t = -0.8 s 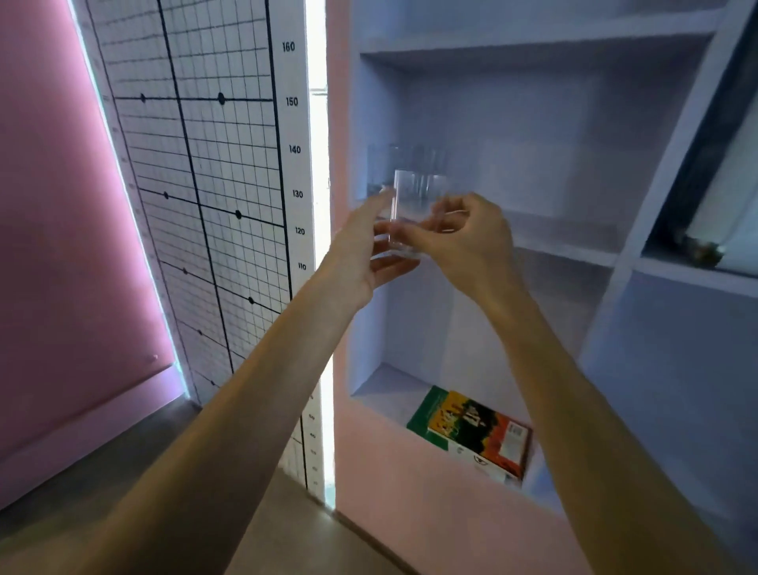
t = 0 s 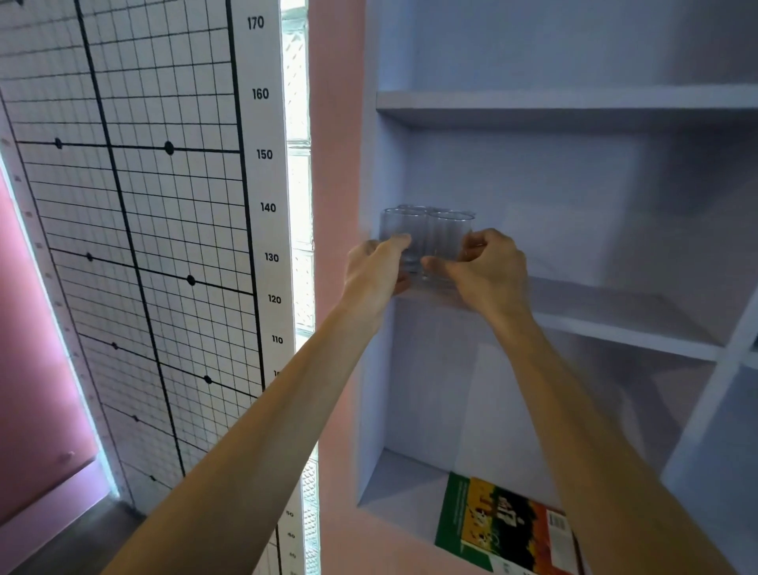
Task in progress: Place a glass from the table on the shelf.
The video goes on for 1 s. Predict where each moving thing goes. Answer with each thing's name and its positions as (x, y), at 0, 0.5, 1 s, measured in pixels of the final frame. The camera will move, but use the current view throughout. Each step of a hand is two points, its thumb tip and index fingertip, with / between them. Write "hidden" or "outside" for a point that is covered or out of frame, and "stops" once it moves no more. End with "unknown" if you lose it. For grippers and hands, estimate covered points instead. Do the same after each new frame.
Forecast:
right hand: (424, 258)/(460, 245) (422, 257)/(468, 242) (448, 236)/(487, 227)

